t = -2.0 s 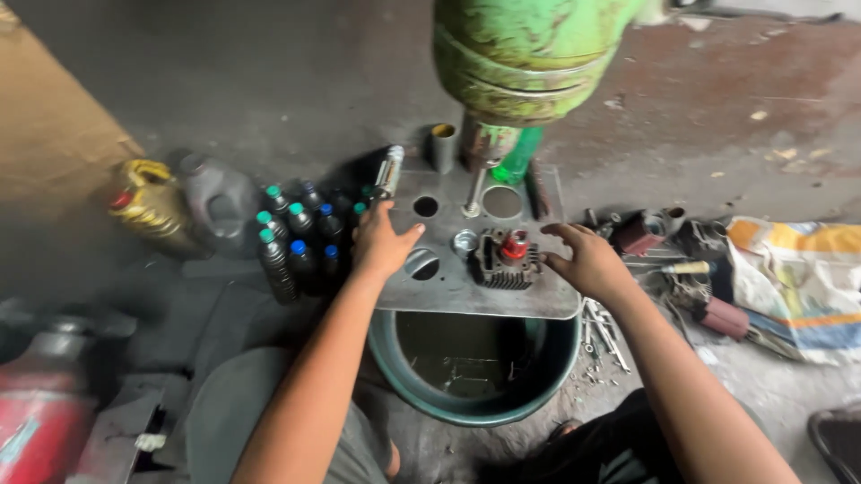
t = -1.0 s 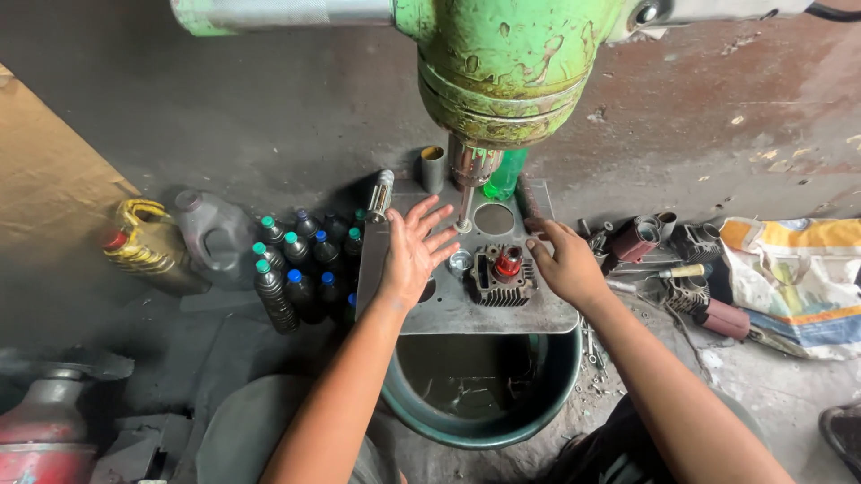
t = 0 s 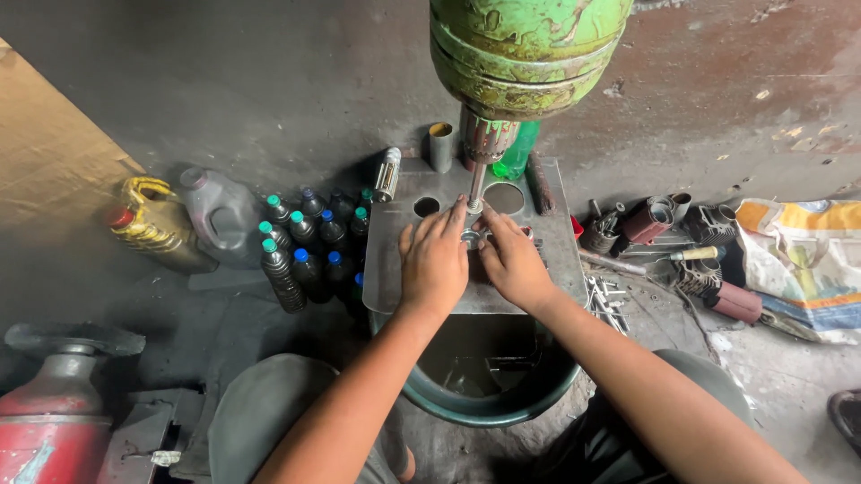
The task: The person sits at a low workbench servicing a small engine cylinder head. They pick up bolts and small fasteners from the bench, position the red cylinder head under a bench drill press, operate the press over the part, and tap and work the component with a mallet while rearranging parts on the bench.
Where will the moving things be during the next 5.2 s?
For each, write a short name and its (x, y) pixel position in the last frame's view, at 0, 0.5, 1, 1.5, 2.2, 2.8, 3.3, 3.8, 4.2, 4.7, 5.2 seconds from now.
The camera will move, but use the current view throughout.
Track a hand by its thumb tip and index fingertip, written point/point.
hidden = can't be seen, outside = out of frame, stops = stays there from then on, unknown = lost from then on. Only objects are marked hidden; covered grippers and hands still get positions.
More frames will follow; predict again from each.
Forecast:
left hand: (465, 246)/(460, 197) (465, 242)/(463, 195) (458, 246)/(451, 189) (466, 250)/(448, 200) (480, 276)/(471, 238) (486, 279)/(478, 241) (477, 289)/(495, 246) (473, 286)/(501, 251) stops
right hand: (483, 245)/(482, 204) (480, 241)/(482, 195) (470, 248)/(475, 203) (545, 204)/(546, 169) (501, 274)/(500, 219) (509, 265)/(514, 220) (529, 277)/(542, 235) (519, 310)/(526, 255) (527, 310)/(528, 253) (531, 304)/(529, 251) (512, 317)/(523, 256)

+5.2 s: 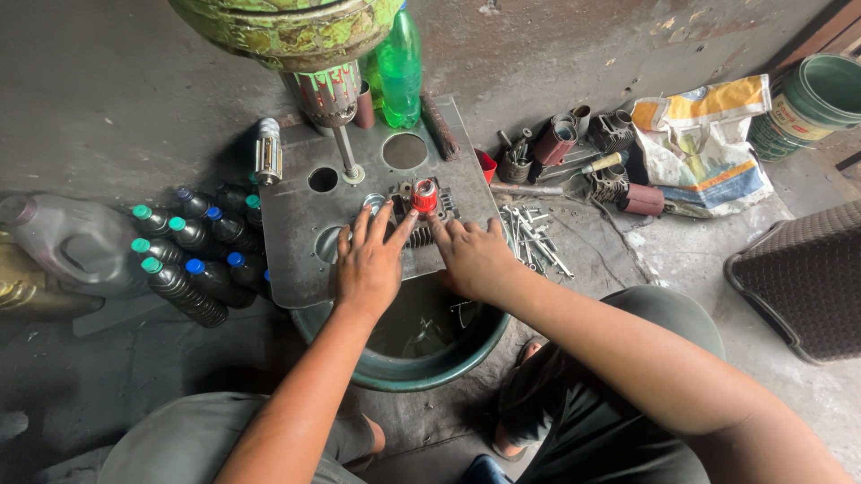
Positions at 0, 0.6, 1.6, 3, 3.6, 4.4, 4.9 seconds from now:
left hand: (391, 253)/(413, 213) (398, 247)/(413, 214) (401, 240)/(417, 214) (399, 229)/(408, 203) (413, 229)/(400, 182) (428, 225)/(413, 191) (433, 224)/(420, 199)
right hand: (441, 276)/(437, 212) (436, 293)/(427, 223) (429, 301)/(428, 226) (438, 269)/(430, 225) (465, 199)/(463, 169) (414, 215)/(423, 187) (412, 217)/(418, 186)

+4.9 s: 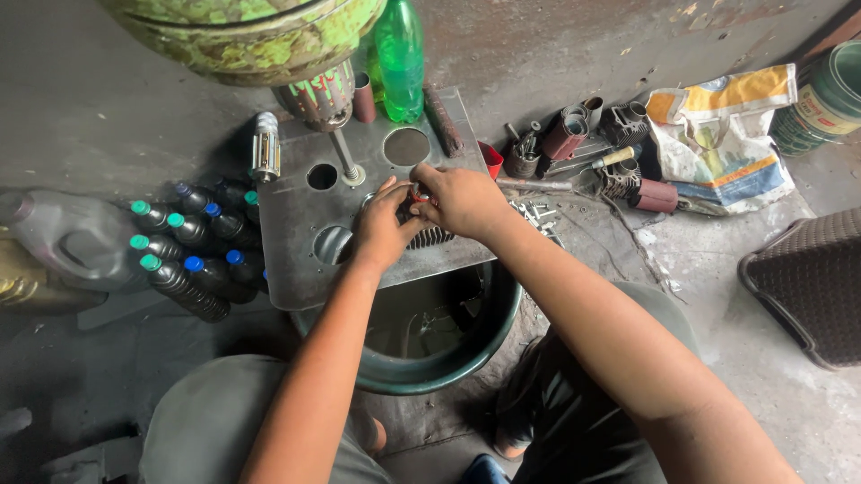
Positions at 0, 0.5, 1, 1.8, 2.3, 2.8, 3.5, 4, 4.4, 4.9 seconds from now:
left hand: (437, 219)/(424, 193) (432, 222)/(417, 185) (435, 221)/(421, 189) (388, 227)/(371, 178) (393, 231)/(383, 172) (434, 210)/(421, 191) (422, 210)/(402, 160) (426, 233)/(407, 173) (425, 226)/(408, 177) (427, 225)/(408, 171)
right hand: (416, 212)/(422, 180) (414, 208)/(434, 181) (415, 214)/(424, 172) (432, 214)/(435, 167) (435, 213)/(429, 174) (457, 193)/(440, 162) (460, 191)/(447, 166) (462, 202)/(455, 178) (460, 204)/(452, 185) (447, 203)/(439, 175)

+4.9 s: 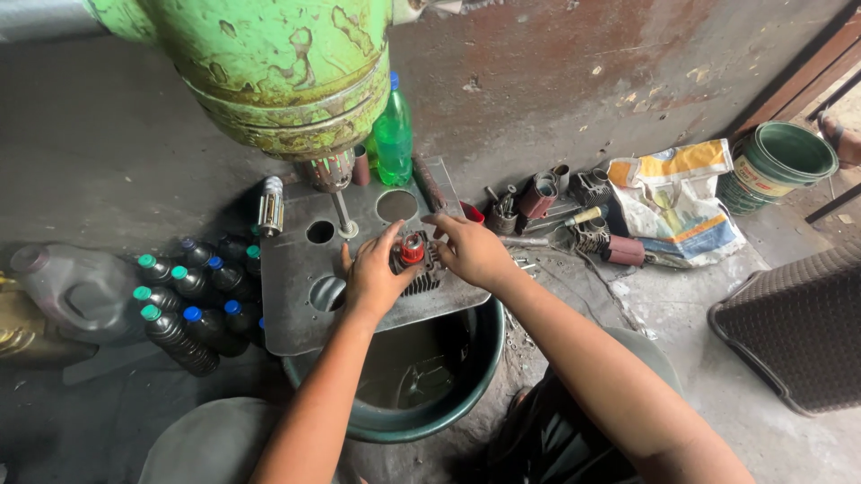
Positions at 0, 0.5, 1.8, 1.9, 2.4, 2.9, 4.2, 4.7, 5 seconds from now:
left hand: (420, 270)/(402, 222) (420, 270)/(396, 222) (413, 277)/(398, 238) (413, 277)/(398, 237) (411, 279)/(400, 235) (415, 274)/(404, 238) (421, 278)/(413, 248) stops
right hand: (437, 249)/(429, 225) (438, 281)/(413, 228) (433, 292)/(414, 228) (433, 290)/(414, 226) (447, 271)/(445, 228) (438, 265)/(430, 229) (420, 263)/(416, 236) (428, 264)/(421, 234) (426, 262)/(411, 232)

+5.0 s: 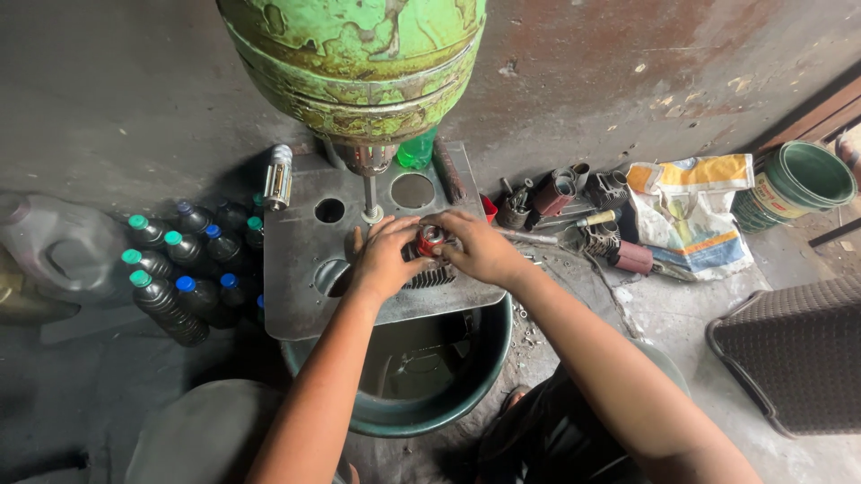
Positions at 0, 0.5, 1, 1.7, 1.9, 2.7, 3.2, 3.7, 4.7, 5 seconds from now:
left hand: (434, 267)/(426, 233) (435, 265)/(424, 230) (436, 251)/(430, 245) (378, 232)/(387, 240) (387, 225)/(393, 235) (407, 232)/(403, 224) (390, 235)/(391, 235) (388, 257)/(383, 247) (415, 242)/(410, 231) (457, 298)/(461, 273)
right hand: (441, 251)/(428, 217) (464, 230)/(457, 210) (477, 224)/(468, 204) (482, 228)/(476, 213) (480, 234)/(475, 218) (481, 242)/(476, 226) (482, 248)/(478, 234) (476, 259)/(475, 243) (477, 270)/(472, 249) (475, 275)/(469, 254)

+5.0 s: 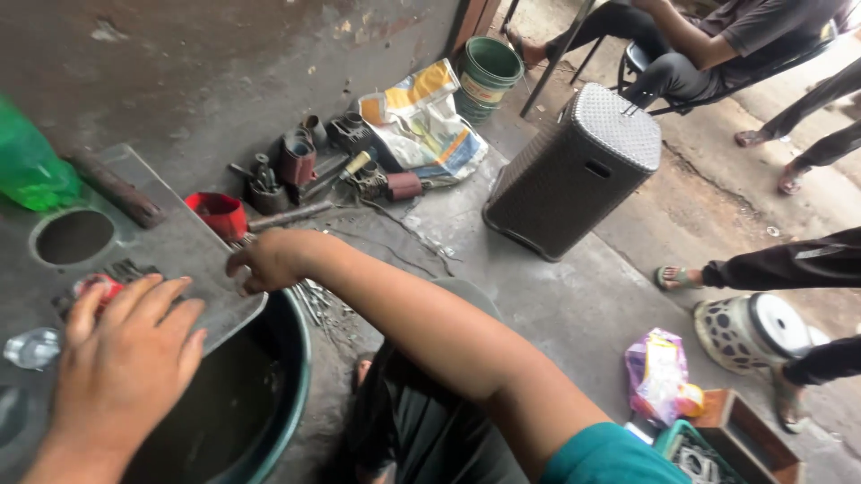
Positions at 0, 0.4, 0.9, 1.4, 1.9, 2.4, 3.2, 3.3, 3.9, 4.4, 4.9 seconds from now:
right hand: (241, 296)/(227, 274) (223, 288)/(203, 262) (224, 275)/(201, 271) (165, 257)/(145, 242) (143, 257)/(128, 242) (163, 253)/(135, 235) (177, 278)/(130, 253) (176, 277)/(129, 253) (189, 283)/(174, 257) (175, 290)/(161, 256) (167, 292)/(161, 257)

